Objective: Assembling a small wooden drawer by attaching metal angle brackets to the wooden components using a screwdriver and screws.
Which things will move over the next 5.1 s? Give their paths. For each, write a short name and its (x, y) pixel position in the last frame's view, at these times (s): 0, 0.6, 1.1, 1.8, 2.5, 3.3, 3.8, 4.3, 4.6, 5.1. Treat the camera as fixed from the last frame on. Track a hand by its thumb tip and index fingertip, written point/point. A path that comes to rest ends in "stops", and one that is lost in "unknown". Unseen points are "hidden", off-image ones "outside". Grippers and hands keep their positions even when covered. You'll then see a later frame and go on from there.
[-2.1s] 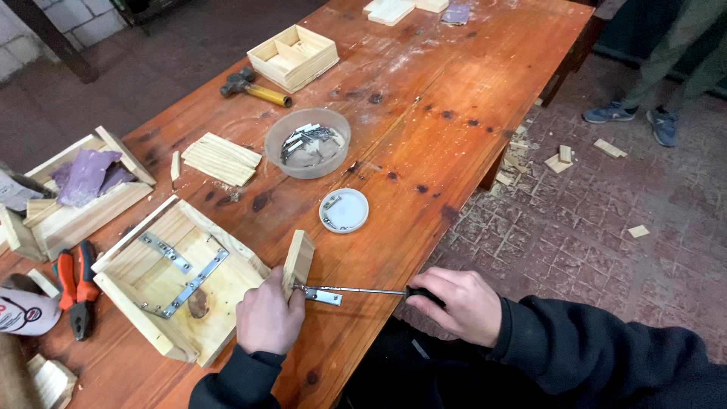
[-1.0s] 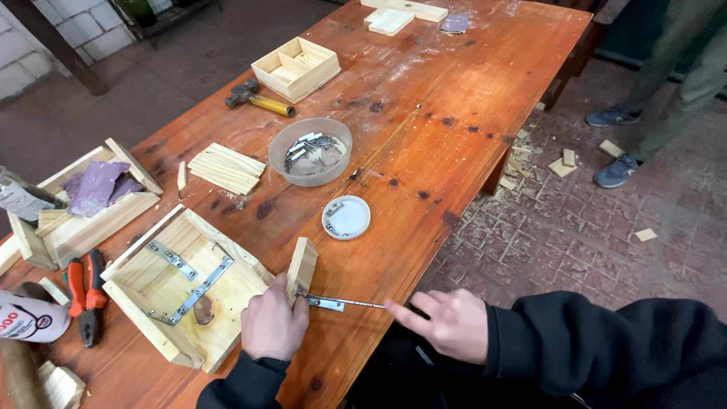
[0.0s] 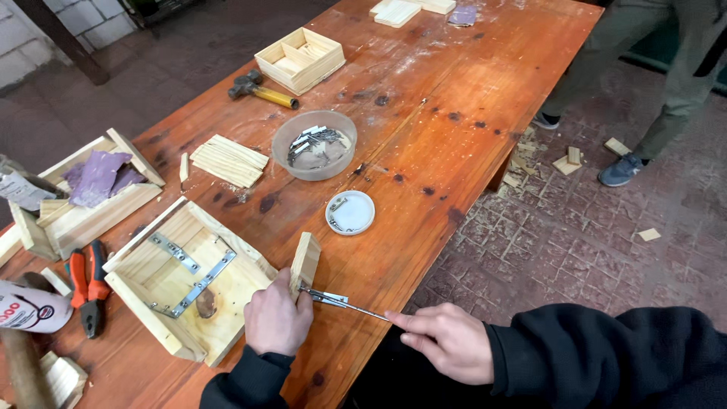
screwdriver with black and green handle: (382, 317) (376, 317) (384, 324) (382, 326) (393, 266) (332, 251) (333, 265) stops
small wooden panel with angle bracket: (304, 266) (304, 265) (303, 266) (305, 270) (297, 281) (252, 348) (246, 360) (267, 334) (273, 329) (219, 326)
left hand: (300, 296)/(292, 290) (300, 295)/(292, 290) (299, 296)/(291, 294) (299, 304)/(291, 296) (295, 310)/(287, 295) (250, 383)/(243, 366) (250, 401)/(235, 387) (293, 389)/(256, 348) (310, 396)/(280, 346) (198, 369)/(124, 336)
right hand: (405, 336)/(384, 315) (415, 346)/(388, 314) (408, 337)/(385, 318) (404, 345)/(382, 322) (421, 283)/(406, 268) (354, 265)/(340, 242) (291, 374)/(273, 339) (282, 373)/(259, 304) (318, 342)/(282, 292) (259, 291)/(217, 306)

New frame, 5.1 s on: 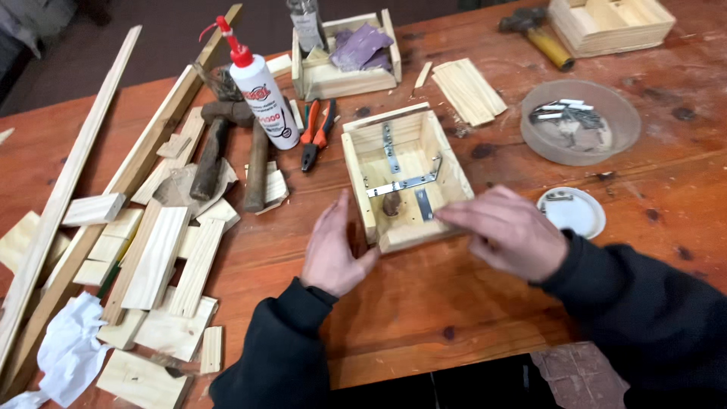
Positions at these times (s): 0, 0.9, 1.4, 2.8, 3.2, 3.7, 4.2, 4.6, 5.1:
small wooden panel with angle bracket: (426, 233) (425, 235) (423, 235) (375, 288) (376, 273) (381, 269) (380, 262) (375, 264) (331, 254)
partly assembled wooden drawer with metal brackets: (406, 177) (406, 171) (406, 171) (400, 204) (401, 203) (402, 205) (400, 203) (406, 207) (415, 239)
left hand: (377, 249)/(347, 187) (386, 254)/(357, 208) (388, 255)/(360, 211) (339, 274)/(345, 242) (342, 265)/(336, 234) (342, 265)/(334, 242) (346, 264)/(319, 252) (349, 271)/(339, 280) (333, 244)/(326, 238)
right hand: (473, 229)/(439, 217) (458, 242)/(460, 172) (462, 237)/(466, 208) (420, 316)/(418, 289) (427, 295)/(434, 284) (421, 296)/(445, 290) (484, 180)/(476, 152) (478, 186)/(453, 173) (517, 265)/(490, 264)

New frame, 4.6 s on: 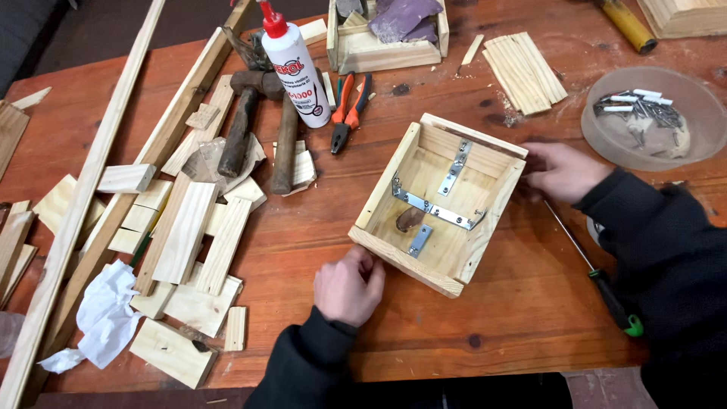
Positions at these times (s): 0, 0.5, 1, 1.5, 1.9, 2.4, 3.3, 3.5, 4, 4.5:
small wooden panel with angle bracket: (406, 261) (360, 246) (361, 242) (362, 245) (362, 246) (363, 243) (367, 240) stops
partly assembled wooden drawer with metal brackets: (443, 202) (450, 239) (448, 244) stops
left hand: (377, 264)/(367, 273) (362, 235)/(355, 228) (347, 216)/(353, 207) (353, 218)/(357, 190) (350, 220)/(353, 192) (352, 217)/(357, 189) (364, 211)/(365, 184) stops
right hand: (525, 183)/(499, 166) (561, 276)/(529, 270) (449, 269)/(439, 264) (441, 269)/(427, 268) (445, 270)/(424, 261) (438, 268)/(421, 263) (426, 281)/(418, 271) (433, 327)/(412, 293) (440, 311)/(431, 301) (445, 336)/(431, 281)

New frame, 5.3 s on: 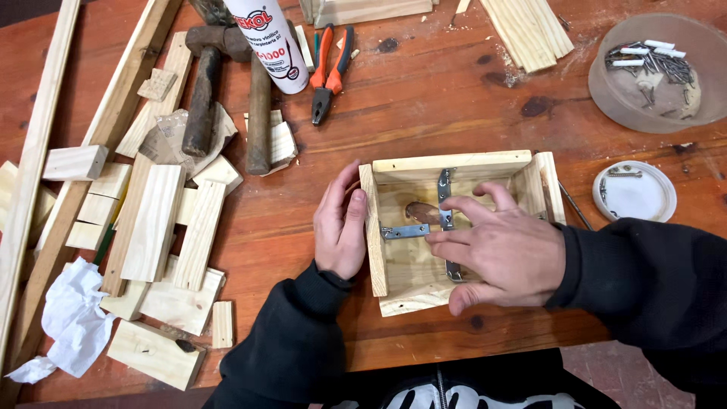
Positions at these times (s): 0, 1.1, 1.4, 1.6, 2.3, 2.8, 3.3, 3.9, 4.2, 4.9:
left hand: (359, 193)/(357, 164) (357, 193)/(356, 162) (350, 189)/(353, 161) (354, 187)/(356, 158) (364, 183)/(361, 155) (365, 183)/(358, 156) (376, 189)/(365, 156) (364, 188)/(356, 153) stops
right hand: (447, 313)/(438, 248) (467, 311)/(450, 249) (548, 261)/(525, 208) (631, 201)/(626, 175) (603, 193)/(600, 183) (607, 199)/(602, 189) (590, 186)/(587, 179) (422, 221)/(424, 226) (406, 226)/(413, 230) (404, 232)/(408, 235)

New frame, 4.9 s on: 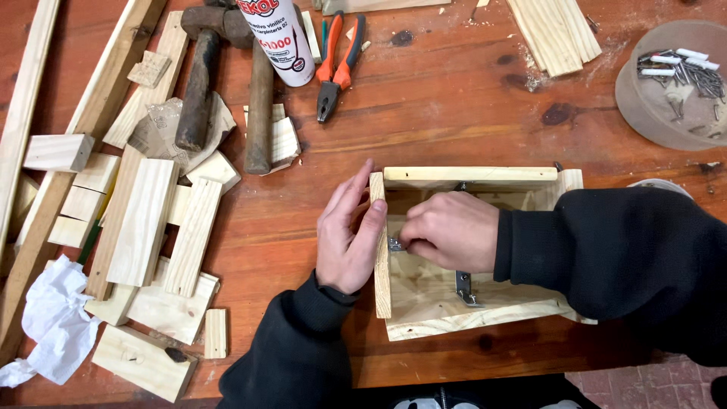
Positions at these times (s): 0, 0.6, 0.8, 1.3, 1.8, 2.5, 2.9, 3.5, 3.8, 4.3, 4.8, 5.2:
screwdriver with black and green handle: (613, 245) (613, 245) (613, 245) (613, 245) (613, 245) (613, 245) (610, 234) (690, 220) (551, 219) (445, 205) (439, 201) (445, 206)
small wooden panel with angle bracket: (381, 245) (379, 245) (379, 245) (379, 245) (382, 245) (380, 244) (391, 250) (391, 250) (391, 250) (379, 287) (378, 276) (380, 283)
left hand: (379, 204)/(370, 163) (379, 204)/(370, 164) (378, 204)/(369, 163) (379, 205)/(368, 164) (381, 205)/(371, 163) (365, 197)/(367, 162) (371, 203)/(362, 160) (412, 183)/(412, 157) (399, 202)/(404, 185) (420, 234)/(421, 214) (411, 228)/(417, 211) (407, 230)/(419, 208)
right hand: (411, 247)/(415, 249) (409, 247)/(413, 243) (410, 245)/(413, 240) (407, 245)/(413, 238) (411, 246)/(412, 238) (483, 279)/(445, 248) (640, 257)/(660, 237) outside (583, 248)/(622, 155) (431, 227)/(450, 146) (423, 226)/(451, 155) (420, 238)/(460, 168)

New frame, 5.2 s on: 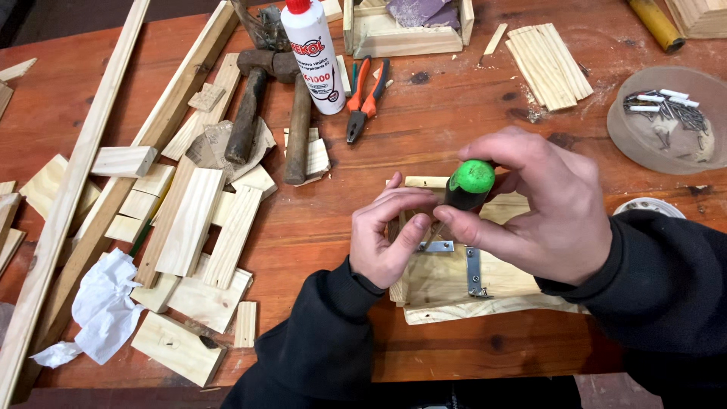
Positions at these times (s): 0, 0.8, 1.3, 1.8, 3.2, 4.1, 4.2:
screwdriver with black and green handle: (457, 201) (468, 207) (446, 215) (437, 219) (415, 211) (443, 217) (441, 208)
left hand: (425, 217)/(434, 203) (422, 222)/(440, 204) (420, 223)/(434, 210) (406, 235)/(428, 205) (414, 224)/(423, 225) (434, 231)/(435, 224) (437, 236)/(435, 223)
right hand: (437, 214)/(468, 155) (444, 222)/(483, 163) (424, 238)/(435, 170) (398, 219)/(428, 181) (385, 232)/(386, 164) (434, 229)/(423, 181) (417, 230)/(428, 175)

